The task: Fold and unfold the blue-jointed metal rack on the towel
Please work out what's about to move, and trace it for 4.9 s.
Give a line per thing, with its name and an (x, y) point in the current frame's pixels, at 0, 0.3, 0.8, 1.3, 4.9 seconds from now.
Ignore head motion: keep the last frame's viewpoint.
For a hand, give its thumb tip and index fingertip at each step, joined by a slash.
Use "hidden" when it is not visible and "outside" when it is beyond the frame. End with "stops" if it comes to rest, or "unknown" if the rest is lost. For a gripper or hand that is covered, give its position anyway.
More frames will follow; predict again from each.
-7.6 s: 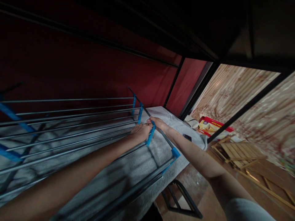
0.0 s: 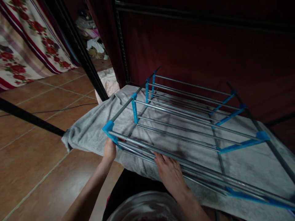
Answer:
right hand: (158, 162)/(153, 154) (139, 154)/(135, 147) (121, 145)/(121, 140) (119, 144)/(120, 141) (119, 141)/(118, 136)

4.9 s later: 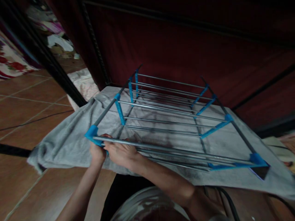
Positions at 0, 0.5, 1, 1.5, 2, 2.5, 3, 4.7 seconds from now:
metal rack with blue joints: (167, 126) (162, 120) (160, 120) (164, 119) (167, 119) (165, 118) (165, 117) (162, 115)
right hand: (106, 147)/(104, 143) (123, 171)/(112, 172) (187, 172)/(185, 171) (196, 168)/(198, 168) (199, 161)/(198, 165) (194, 160)/(195, 163) (195, 163)/(196, 165) unknown

